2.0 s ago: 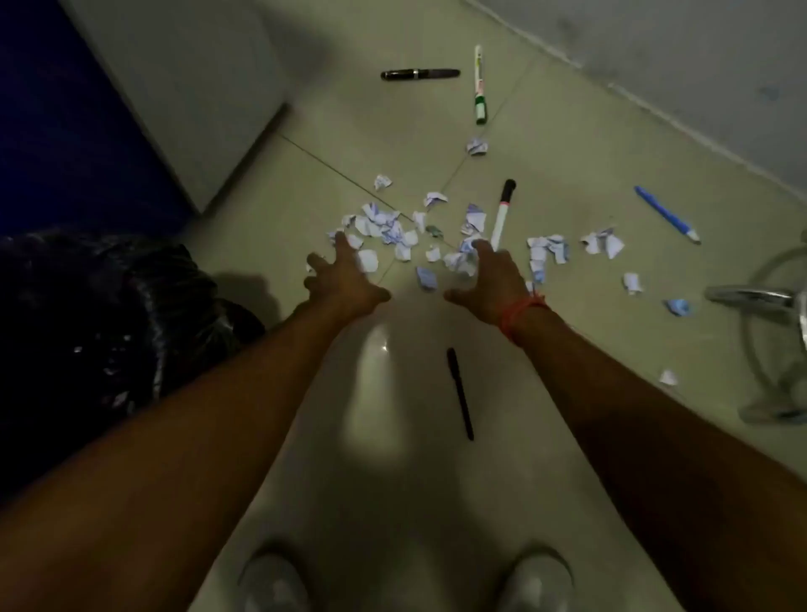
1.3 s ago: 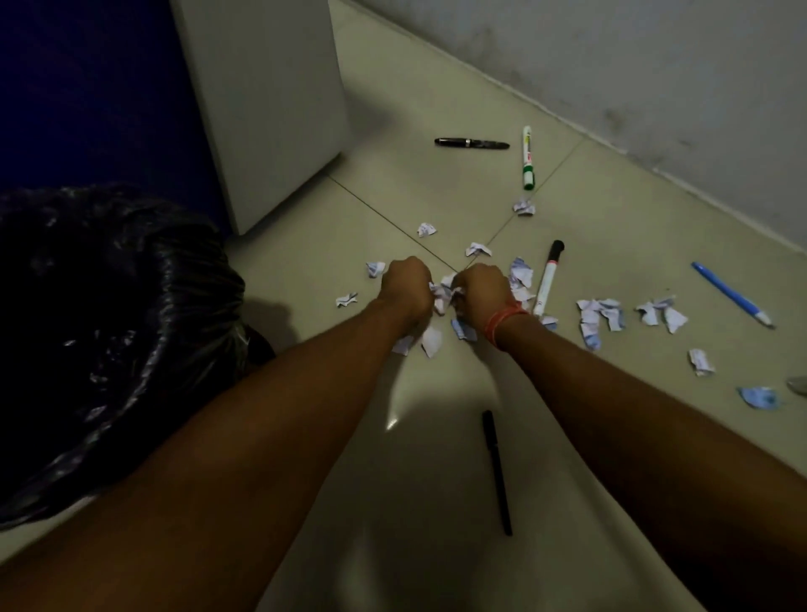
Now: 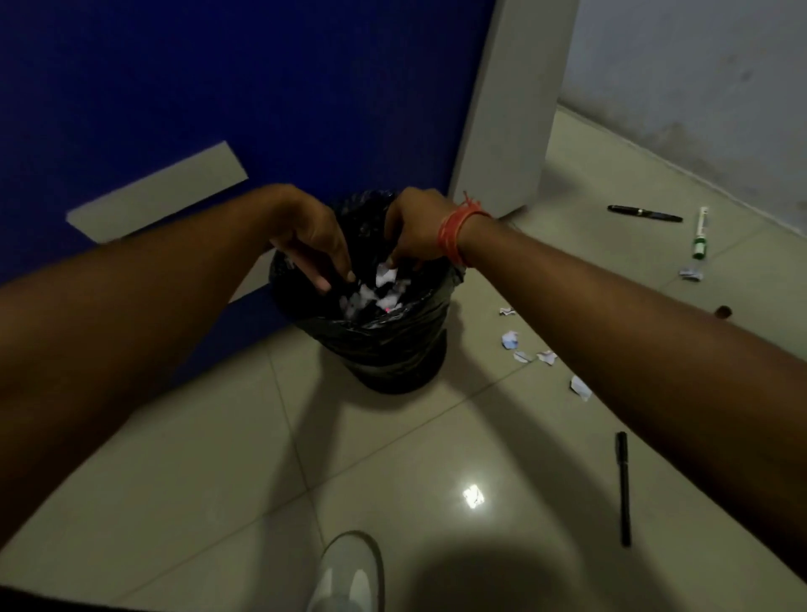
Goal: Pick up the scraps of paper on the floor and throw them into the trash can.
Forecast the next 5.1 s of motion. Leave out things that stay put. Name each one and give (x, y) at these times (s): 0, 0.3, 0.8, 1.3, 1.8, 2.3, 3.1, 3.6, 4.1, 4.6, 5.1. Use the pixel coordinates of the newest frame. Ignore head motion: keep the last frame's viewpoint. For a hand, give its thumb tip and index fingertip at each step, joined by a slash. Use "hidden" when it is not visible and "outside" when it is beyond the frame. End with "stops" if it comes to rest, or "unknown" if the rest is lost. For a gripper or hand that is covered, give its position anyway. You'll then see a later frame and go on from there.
bunch of paper scraps: hidden (580, 360) (585, 354) (578, 336) (541, 324) (540, 339) (515, 354) (522, 348) (431, 214) hidden hidden
crumpled paper scrap: (536, 289) (536, 289) (536, 289) (536, 289) (536, 289) (541, 299) (558, 287) (536, 204) (363, 273) hidden hidden
left hand: (344, 282)/(348, 282) (405, 210)/(389, 211) (532, 356)/(528, 303) (518, 341)/(516, 326) (529, 310)/(529, 283) (533, 312)/(534, 298) (566, 287)/(541, 284) (529, 216)/(525, 212) (345, 274)/(347, 272) (365, 228)/(365, 221) (560, 345)/(561, 333)
right hand: (388, 266)/(391, 247) (466, 208)/(471, 196) (585, 394)/(585, 334) (568, 348)/(566, 346) (531, 357)/(532, 308) (538, 340)/(535, 342) (514, 365)/(511, 361) (524, 354)/(526, 354) (434, 211)/(441, 217) (420, 208)/(421, 195) (662, 343)/(660, 330)

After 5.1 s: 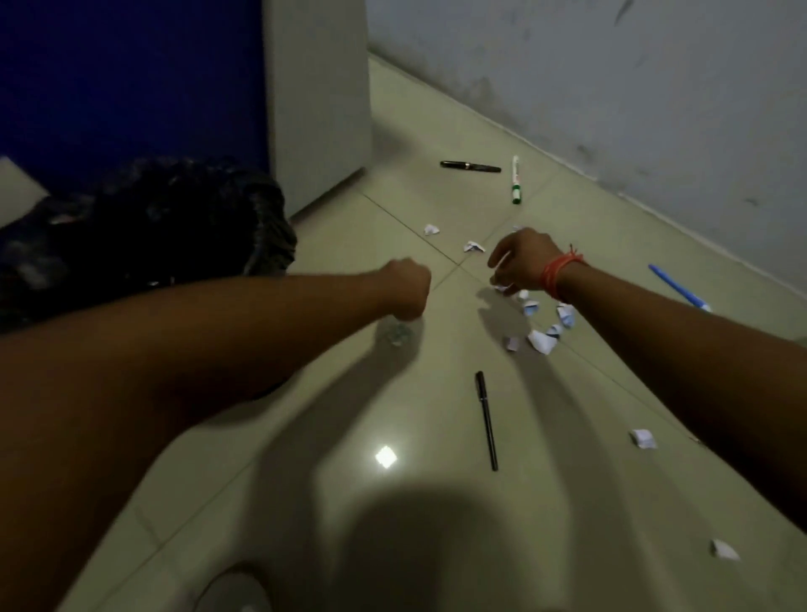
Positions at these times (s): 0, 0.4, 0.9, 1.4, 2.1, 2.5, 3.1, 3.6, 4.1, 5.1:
small green scrap: (398, 333) (409, 303) (423, 264) (437, 225) (141, 266) hidden hidden hidden hidden hidden
bunch of paper scraps: hidden (508, 277) (492, 281) (475, 237) (202, 222) hidden hidden hidden hidden hidden
bunch of paper scraps: (573, 303) (573, 303) (573, 303) hidden hidden hidden (575, 307) (565, 314) (589, 286) (200, 216)
bunch of paper scraps: (542, 341) (542, 341) (542, 341) (542, 341) (542, 341) (542, 341) (542, 341) (557, 334) (550, 314) (143, 256)
left hand: (410, 306)/(411, 293) (400, 333)/(409, 330) (437, 249)/(439, 252) (431, 236)/(433, 227) (118, 251)/(131, 246) (262, 116)/(266, 104) (523, 368)/(547, 304) (551, 321)/(550, 319) (563, 309)/(543, 306) (112, 240)/(116, 233)
right hand: (495, 285)/(492, 273) (514, 290)/(521, 275) (502, 281)/(496, 286) (473, 247)/(470, 238) (197, 225)/(188, 212) (328, 160)/(323, 135) (579, 342)/(587, 297) (567, 311)/(559, 306) (589, 282)/(589, 278) (178, 232)/(171, 216)

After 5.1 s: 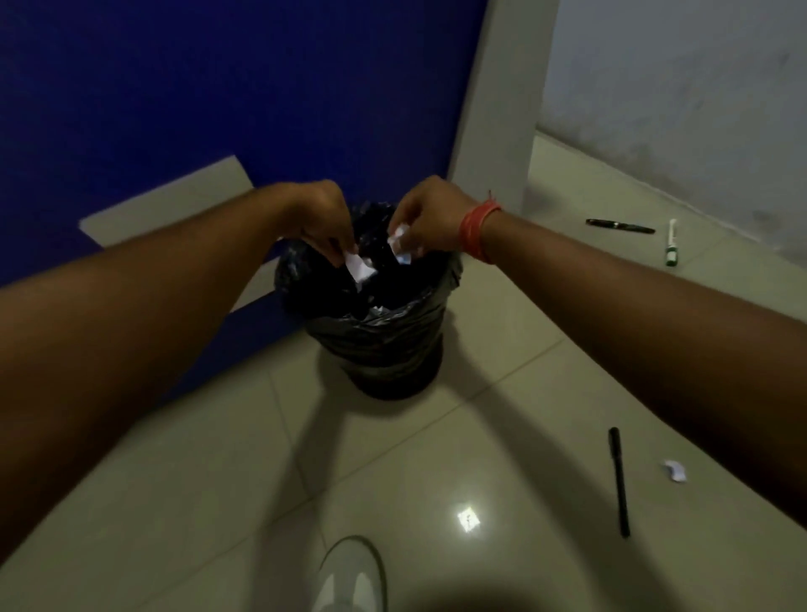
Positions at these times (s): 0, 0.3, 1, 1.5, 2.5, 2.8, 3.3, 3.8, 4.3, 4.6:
crumpled paper scrap: hidden hidden hidden hidden (599, 211) (495, 187) hidden hidden hidden hidden
left hand: (350, 253)/(349, 249) (381, 219)/(375, 216) (580, 295)/(586, 265) (572, 291)/(578, 295) (555, 208)/(555, 204) (436, 193)/(435, 191) (378, 244)/(375, 243) (736, 417)/(736, 383) outside outside
right hand: (395, 252)/(391, 240) (423, 230)/(423, 212) (640, 311)/(643, 298) (667, 294)/(663, 293) (590, 220)/(590, 213) (487, 198)/(488, 190) (417, 242)/(418, 221) (767, 397)/(769, 382) outside outside

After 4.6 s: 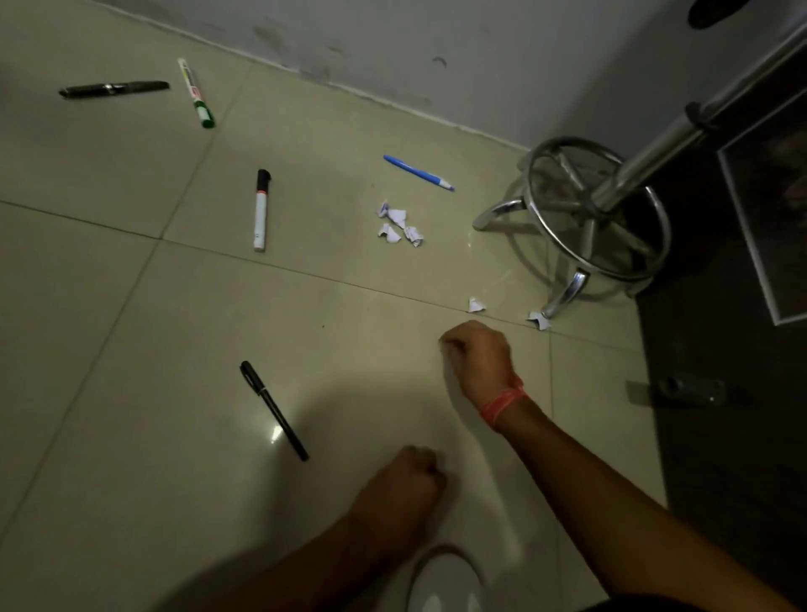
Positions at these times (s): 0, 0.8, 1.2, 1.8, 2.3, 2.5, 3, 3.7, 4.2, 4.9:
crumpled paper scrap: (457, 356) (523, 405) (527, 320) (424, 214) (430, 227) (432, 232) (437, 245) (422, 225) outside hidden
bunch of paper scraps: (398, 225) (398, 225) (398, 225) (401, 232) (409, 243) (415, 242) (395, 234) (362, 221) outside outside
left hand: (437, 488)/(439, 481) (470, 326)/(483, 317) (444, 289)/(453, 287) (395, 236)/(390, 217) (402, 236)/(405, 232) (398, 239)/(407, 234) (405, 242)/(406, 232) (364, 218)/(360, 228) outside unknown
right hand: (456, 351)/(445, 348) (516, 408)/(521, 412) (528, 329)/(524, 327) (411, 218)/(411, 214) (414, 236)/(410, 235) (425, 229)/(418, 234) (442, 252)/(435, 246) (414, 227)/(415, 223) outside unknown

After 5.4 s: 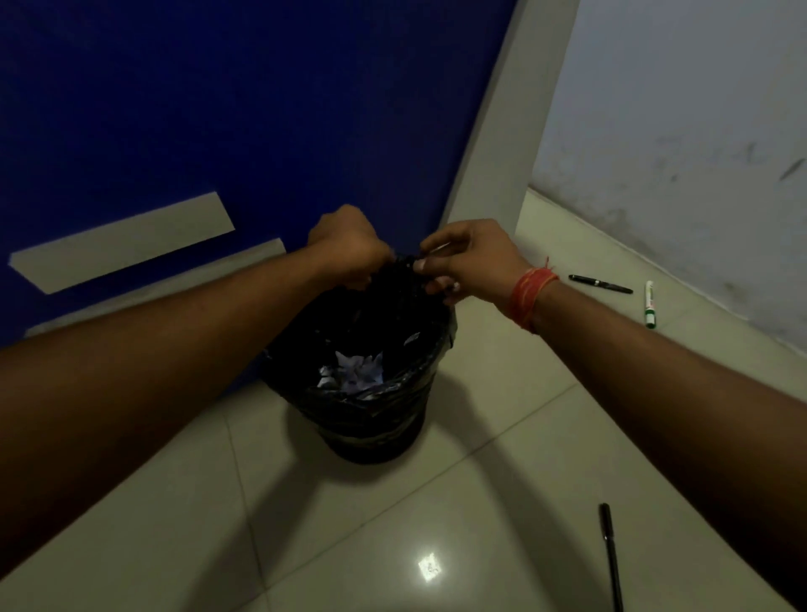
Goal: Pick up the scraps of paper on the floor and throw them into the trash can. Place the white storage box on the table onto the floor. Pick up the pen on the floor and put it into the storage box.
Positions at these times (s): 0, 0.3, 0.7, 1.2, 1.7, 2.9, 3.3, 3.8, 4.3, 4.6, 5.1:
white storage box: hidden hidden hidden hidden outside (774, 285) (634, 353) (621, 368) stops
white marker with green cap: (649, 304) (649, 304) (649, 304) (649, 304) (649, 304) (649, 304) (649, 304) (649, 304) (650, 304) (656, 301) (624, 282)
white marker with black cap: (669, 405) (669, 405) (669, 405) (669, 405) (669, 405) (669, 405) (669, 405) (669, 405) (674, 415) (668, 414) (710, 368)
left hand: (392, 256)/(383, 261) (493, 209)/(489, 205) outside unknown
right hand: (417, 266)/(420, 252) (502, 214)/(508, 210) outside unknown

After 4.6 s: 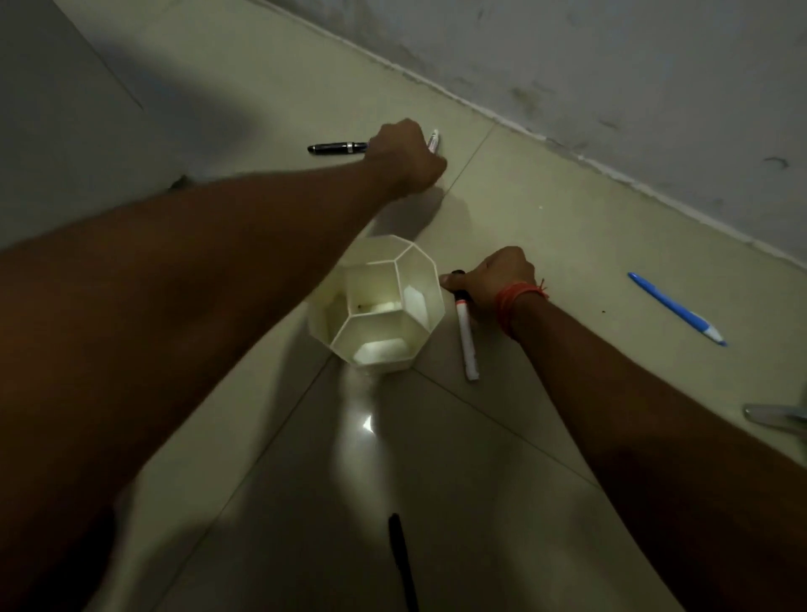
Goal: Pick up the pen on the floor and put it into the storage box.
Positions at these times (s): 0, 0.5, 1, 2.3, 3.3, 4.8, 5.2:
white marker with green cap: (429, 154) (307, 179) (293, 300) (347, 263) stops
white marker with black cap: (465, 327) (483, 278) (433, 257) (425, 318) stops
thick black pen with metal trim: (349, 148) (349, 148) (349, 148) (360, 147) (350, 263) (368, 289) (368, 289)
slim black pen: (405, 570) (405, 570) (405, 570) (405, 570) (405, 570) (449, 589) (486, 361)
blue pen: (677, 309) (677, 309) (677, 309) (677, 309) hidden (663, 316) (598, 231)
left hand: (439, 157)/(416, 158) (282, 121)/(259, 132) (296, 280)/(273, 281) (324, 161)/(332, 151) (326, 217)/(296, 232) (439, 567)/(444, 557) (474, 371)/(496, 379)
right hand: (435, 275)/(467, 282) (522, 205)/(511, 243) (467, 186)/(464, 212) (440, 299)/(439, 285) (545, 231)/(552, 234) (682, 334)/(676, 314) (612, 245)/(604, 227)

